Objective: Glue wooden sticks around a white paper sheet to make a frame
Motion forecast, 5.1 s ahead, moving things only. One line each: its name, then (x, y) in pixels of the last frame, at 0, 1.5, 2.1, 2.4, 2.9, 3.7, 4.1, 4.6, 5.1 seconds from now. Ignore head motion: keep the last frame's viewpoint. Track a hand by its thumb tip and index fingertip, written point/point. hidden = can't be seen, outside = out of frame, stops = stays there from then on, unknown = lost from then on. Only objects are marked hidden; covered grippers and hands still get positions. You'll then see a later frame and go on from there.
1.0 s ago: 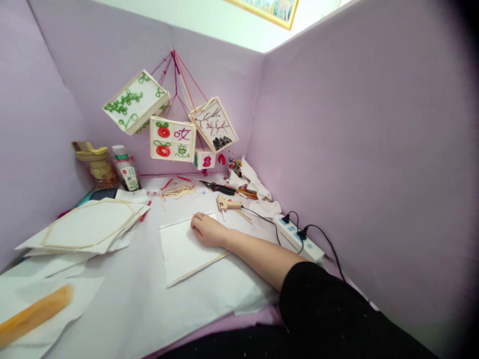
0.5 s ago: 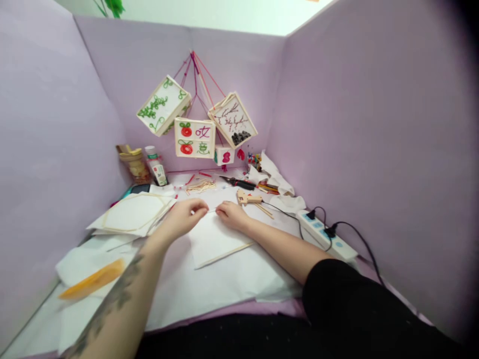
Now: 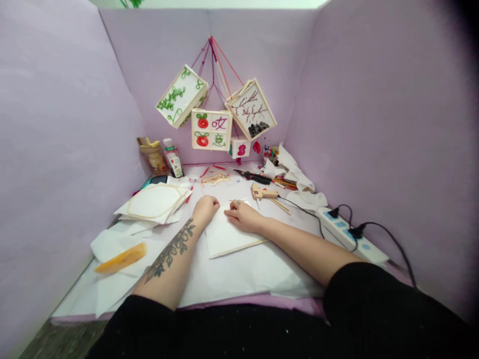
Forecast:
white paper sheet edged with sticks: (232, 231) (237, 199) (244, 177) (231, 189) (224, 225) (231, 222) (233, 223) (235, 227) (234, 227)
left hand: (217, 205)/(220, 206) (206, 197)/(216, 193) (236, 206)/(235, 198) (206, 182)/(211, 183) (229, 200)/(231, 201) (235, 247)/(236, 246) (222, 247)/(223, 250) (231, 253)/(232, 251) (233, 251)/(236, 255)
right hand: (229, 219)/(225, 218) (253, 182)/(247, 181) (255, 176)/(253, 173) (254, 192)/(252, 186) (243, 230)/(241, 233) (236, 198)/(235, 201) stops

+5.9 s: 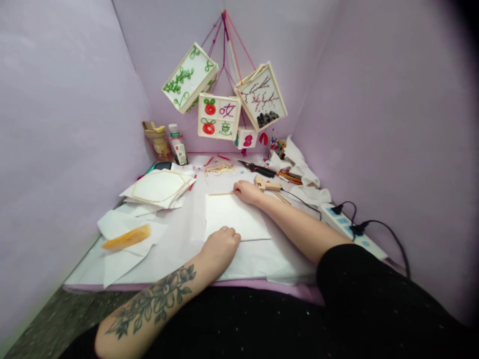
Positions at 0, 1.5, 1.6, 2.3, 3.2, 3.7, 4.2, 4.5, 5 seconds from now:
beige hot glue gun: (265, 184) (265, 184) (262, 182) hidden (221, 193) (221, 193) (222, 193) (225, 193) (233, 192)
left hand: (233, 243)/(235, 245) (215, 195)/(217, 196) (215, 194)/(217, 194) (206, 196)/(209, 197) stops
right hand: (237, 191)/(235, 192) (246, 210)/(241, 208) (265, 192)/(263, 188) unknown

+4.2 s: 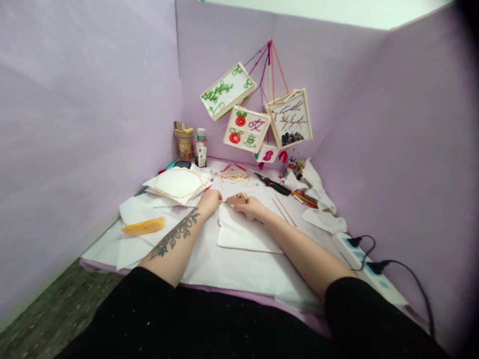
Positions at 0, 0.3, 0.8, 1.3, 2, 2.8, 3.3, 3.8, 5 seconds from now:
beige hot glue gun: (238, 199) (241, 201) (249, 201) (262, 202) (273, 204) (277, 205) (284, 204) (281, 202) (293, 206)
right hand: (234, 207)/(237, 208) (236, 208)/(240, 208) (244, 209)/(247, 209) (256, 210)/(260, 210) (268, 211)/(274, 214) (273, 212)/(278, 214) (281, 209)/(282, 205) (280, 207)/(272, 198) (261, 207)/(256, 202)

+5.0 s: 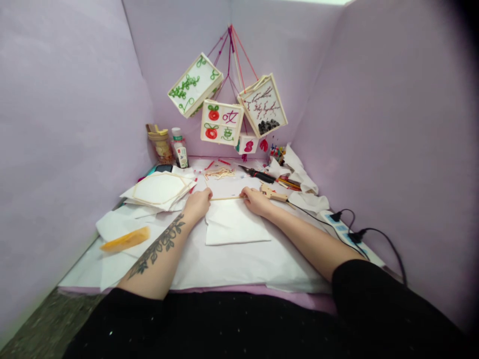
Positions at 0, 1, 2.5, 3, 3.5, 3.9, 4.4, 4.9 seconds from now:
left hand: (207, 202)/(211, 198) (207, 203)/(211, 201) (207, 204)/(209, 208) (212, 202)/(216, 204) stops
right hand: (247, 200)/(242, 196) (246, 199)/(243, 200) (249, 204)/(244, 203) (248, 204)/(243, 202) (258, 199)/(251, 197) (252, 201)/(245, 199) (244, 206)/(237, 204) (236, 209)/(230, 207)

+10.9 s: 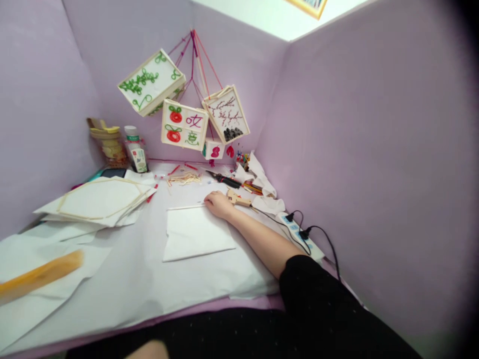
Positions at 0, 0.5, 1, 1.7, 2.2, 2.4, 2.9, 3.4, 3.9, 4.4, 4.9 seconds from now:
thin wooden stick: hidden hidden hidden hidden hidden hidden hidden (250, 186) (200, 203) (193, 203) (192, 205)
right hand: (207, 201)/(205, 203) (207, 204)/(206, 205) (221, 217)/(222, 219) (219, 217)/(217, 215) (257, 204)/(254, 204) (254, 208)/(253, 208) (255, 199)/(255, 198) (253, 193)/(251, 189) (221, 198)/(218, 198) (215, 200)/(211, 199) (207, 203)/(203, 204)

